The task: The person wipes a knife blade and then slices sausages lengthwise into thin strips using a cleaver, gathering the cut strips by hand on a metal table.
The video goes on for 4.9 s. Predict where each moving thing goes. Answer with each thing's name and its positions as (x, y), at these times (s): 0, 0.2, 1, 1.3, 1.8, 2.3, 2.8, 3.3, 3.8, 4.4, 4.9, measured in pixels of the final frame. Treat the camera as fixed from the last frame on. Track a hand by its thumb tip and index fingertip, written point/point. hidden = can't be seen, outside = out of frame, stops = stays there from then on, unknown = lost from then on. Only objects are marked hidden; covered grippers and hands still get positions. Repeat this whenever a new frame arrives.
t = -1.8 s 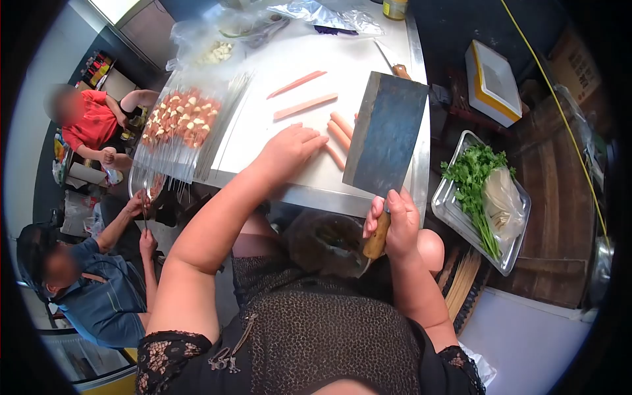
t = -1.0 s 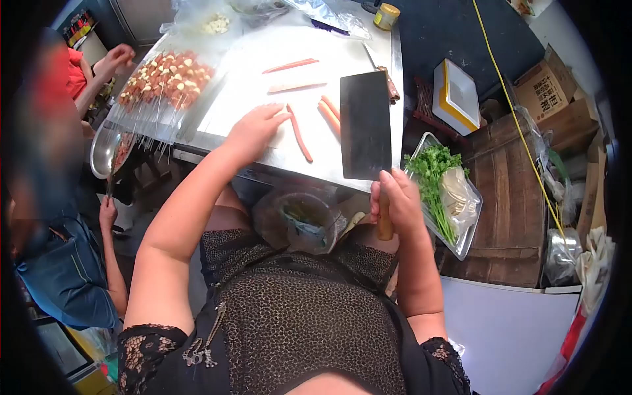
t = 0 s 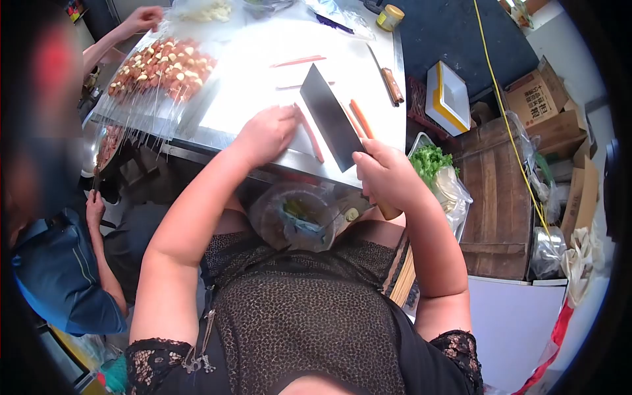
cleaver with wooden handle: (334, 122) (331, 125) (328, 127) (327, 127) (326, 124) (324, 126) (325, 126) (324, 128) (324, 130) (349, 119) (358, 126)
quarter sausage strip: (310, 132) (312, 132) (312, 135) (312, 135) (310, 135) (311, 138) (312, 136) (311, 136) (313, 137) (325, 114) (349, 109)
left hand: (293, 134)/(301, 124) (289, 127)/(299, 116) (288, 127)/(300, 114) (288, 127)/(301, 114) (289, 127)/(301, 115) (300, 146)/(314, 135) (301, 152)/(317, 144) (303, 159)/(320, 152) (303, 159)/(319, 152) (302, 116)/(307, 108) (327, 120)/(327, 123)
right hand: (355, 158)/(354, 158) (353, 159)/(350, 158) (350, 158)/(353, 169) (349, 154)/(353, 168) (349, 147)/(356, 162) (346, 147)/(354, 165) (347, 151)/(354, 166) (345, 154)/(349, 168) (341, 158)/(347, 171) (364, 153)/(358, 156) (380, 157)/(372, 165)

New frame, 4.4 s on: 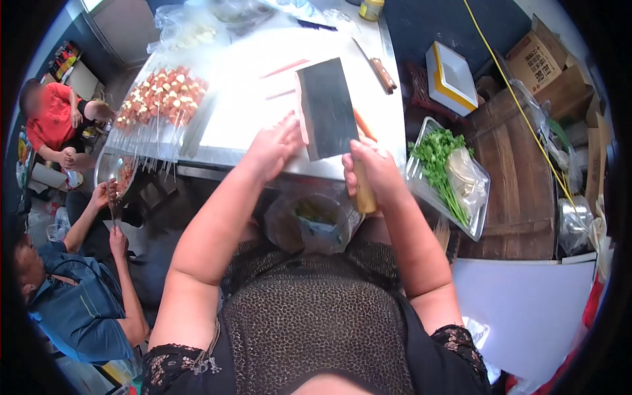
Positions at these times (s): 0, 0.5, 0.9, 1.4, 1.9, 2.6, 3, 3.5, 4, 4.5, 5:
cleaver with wooden handle: (329, 115) (343, 119) (351, 116) (341, 120) (364, 116) (390, 113) stops
quarter sausage strip: (301, 114) (313, 110) (317, 106) (311, 106) (307, 36) (299, 68) (284, 70) (281, 72) (289, 76) (300, 40) (303, 71)
half sausage piece: (282, 94) (282, 94) (282, 94) (282, 94) (282, 94) (282, 94) (282, 94) (282, 94) (282, 94) (282, 94) (308, 80)
left hand: (288, 120)/(294, 111) (312, 119)/(315, 122) (301, 121)/(306, 123) (315, 129)/(315, 131) (304, 40)/(303, 45) (303, 78)/(307, 67) (266, 73)/(270, 63) (260, 77)/(266, 65) (270, 84)/(280, 73) (293, 41)/(297, 32) (311, 76)/(323, 67)
right hand: (350, 145)/(345, 150) (371, 147)/(365, 157) (380, 149)/(368, 151) (360, 156)/(347, 156) (378, 151)/(367, 148) (397, 150)/(389, 150) (396, 147)/(387, 144) (394, 149)/(384, 142) (393, 149)/(382, 142) (392, 148)/(382, 139) (392, 145)/(385, 148)

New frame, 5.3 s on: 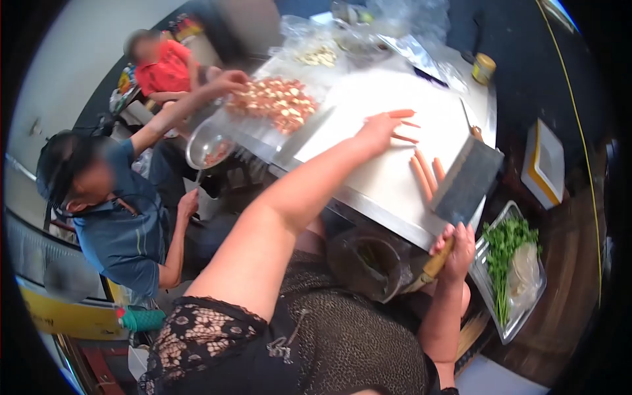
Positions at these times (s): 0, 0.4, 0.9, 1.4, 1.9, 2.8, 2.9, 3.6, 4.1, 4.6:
cleaver with wooden handle: (464, 186) (442, 177) (411, 203) (392, 195) (389, 195) (391, 198) (392, 198) (409, 189) (435, 175) (455, 201)
half sausage piece: (400, 137) (396, 197) (386, 200) (389, 202) (388, 205) (384, 202) (384, 202) (401, 202) stops
quarter sausage strip: hidden hidden hidden hidden hidden hidden hidden (375, 180) (386, 174) (406, 156)
left hand: (402, 124)/(414, 118) (390, 184)/(398, 183) (367, 207)/(377, 200) (370, 192)/(380, 184) (372, 191)/(379, 183) (379, 227)/(390, 216) (379, 225)/(389, 215) (402, 210)/(400, 199) (406, 160)/(414, 157) (397, 146)/(402, 135)
right hand: (461, 224)/(457, 227) (457, 217)/(443, 219) (423, 250)/(422, 258) (406, 233)/(408, 234) (405, 227)/(407, 236) (405, 231)/(406, 244) (406, 233)/(408, 246) (426, 211)/(427, 226) (450, 210)/(444, 223) (470, 235)/(463, 240)

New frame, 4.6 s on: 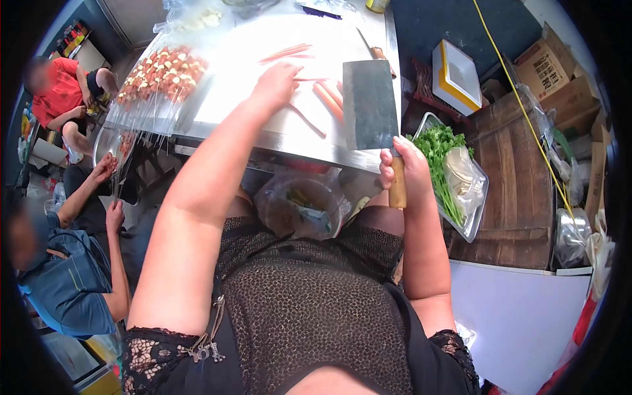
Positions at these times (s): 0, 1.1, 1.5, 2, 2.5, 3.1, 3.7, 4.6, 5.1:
cleaver with wooden handle: (371, 111) (373, 125) (376, 125) (342, 116) (288, 104) stops
half sausage piece: (307, 119) (294, 103) (304, 104) (283, 118) (287, 120) stops
quarter sausage strip: (308, 79) (294, 78) stops
left hand: (297, 76)/(299, 66) (289, 91)/(293, 77) (294, 86)/(304, 75) (254, 90)/(254, 72) (261, 116)/(266, 104) unknown
right hand: (398, 138)/(392, 146) (403, 168)/(389, 164) (407, 168)/(394, 165) (377, 157)/(373, 171) (320, 124)/(323, 138) (317, 126)/(323, 142) (314, 122)/(323, 139) (313, 112)/(325, 131) (313, 118)/(324, 137)

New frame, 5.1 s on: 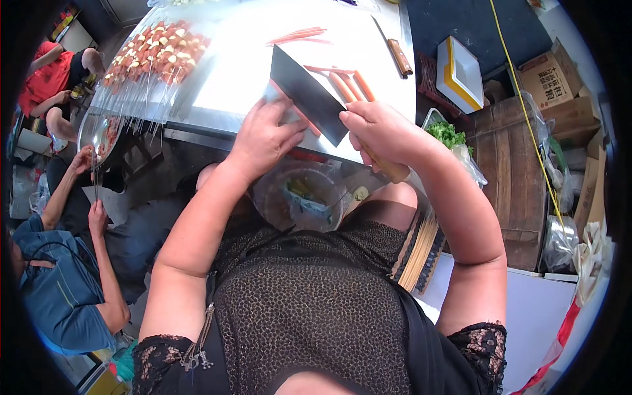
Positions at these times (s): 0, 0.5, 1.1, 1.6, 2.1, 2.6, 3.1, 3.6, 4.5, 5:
cleaver with wooden handle: (310, 97) (309, 99) (351, 84) (362, 93) (377, 87) (409, 90) (412, 92) (389, 102) (311, 86) (305, 87)
half sausage piece: (299, 111) (298, 110) (320, 72) (334, 76) (353, 57) (325, 43) (317, 43) stops
quarter sausage strip: (328, 69) (328, 69) (328, 69) (328, 69) (328, 69) (328, 69) (337, 62) (303, 98) (296, 96) (296, 98)
left hand: (298, 136)/(302, 122) (301, 139)/(305, 125) (312, 84)/(315, 82) (313, 89)/(312, 87) (338, 73)/(332, 68) (308, 42)/(316, 29) (330, 55)/(338, 30) (288, 78)/(278, 58) (279, 86)/(287, 70) (278, 90)/(286, 68)
right hand: (343, 116)/(353, 137) (340, 125)/(348, 142) (374, 117)/(366, 127) (384, 127)/(375, 136) (389, 125)/(374, 129) (414, 124)/(401, 130) (416, 131)/(401, 130) (404, 147)/(395, 156) (331, 120)/(334, 133) (329, 122)/(333, 135)

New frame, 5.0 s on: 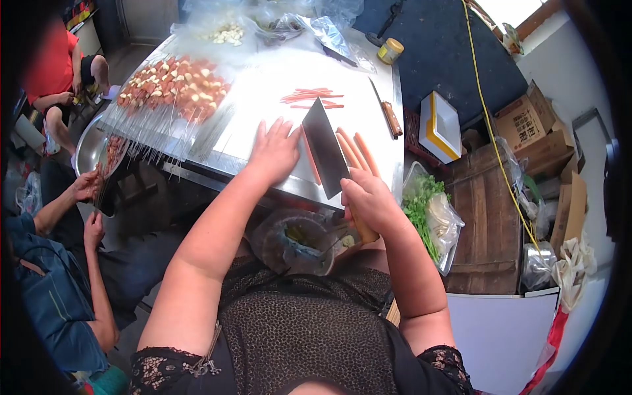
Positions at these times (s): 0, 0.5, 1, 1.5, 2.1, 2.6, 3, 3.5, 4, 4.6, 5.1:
cleaver with wooden handle: (326, 151) (327, 151) (327, 150) (328, 152) (331, 152) (350, 152) (352, 157) (358, 140) (359, 155) (358, 150) (367, 149)
quarter sausage strip: (310, 156) (311, 158) (311, 162) (308, 158) (305, 150) (326, 155) (329, 159) (328, 136) (316, 142) (319, 139) (318, 130)
left hand: (292, 146)/(300, 126) (292, 147)/(299, 127) (295, 158)/(305, 143) (294, 167)/(308, 158) (294, 175)/(311, 163) (148, 301)/(82, 154) unknown
right hand: (344, 181)/(345, 192) (344, 174)/(345, 189) (343, 171)/(343, 183) (340, 175)/(343, 189) (342, 178)/(340, 189) (363, 192)/(381, 144) (369, 196)/(382, 142) (369, 175)/(365, 173) (376, 185)/(366, 178) stops

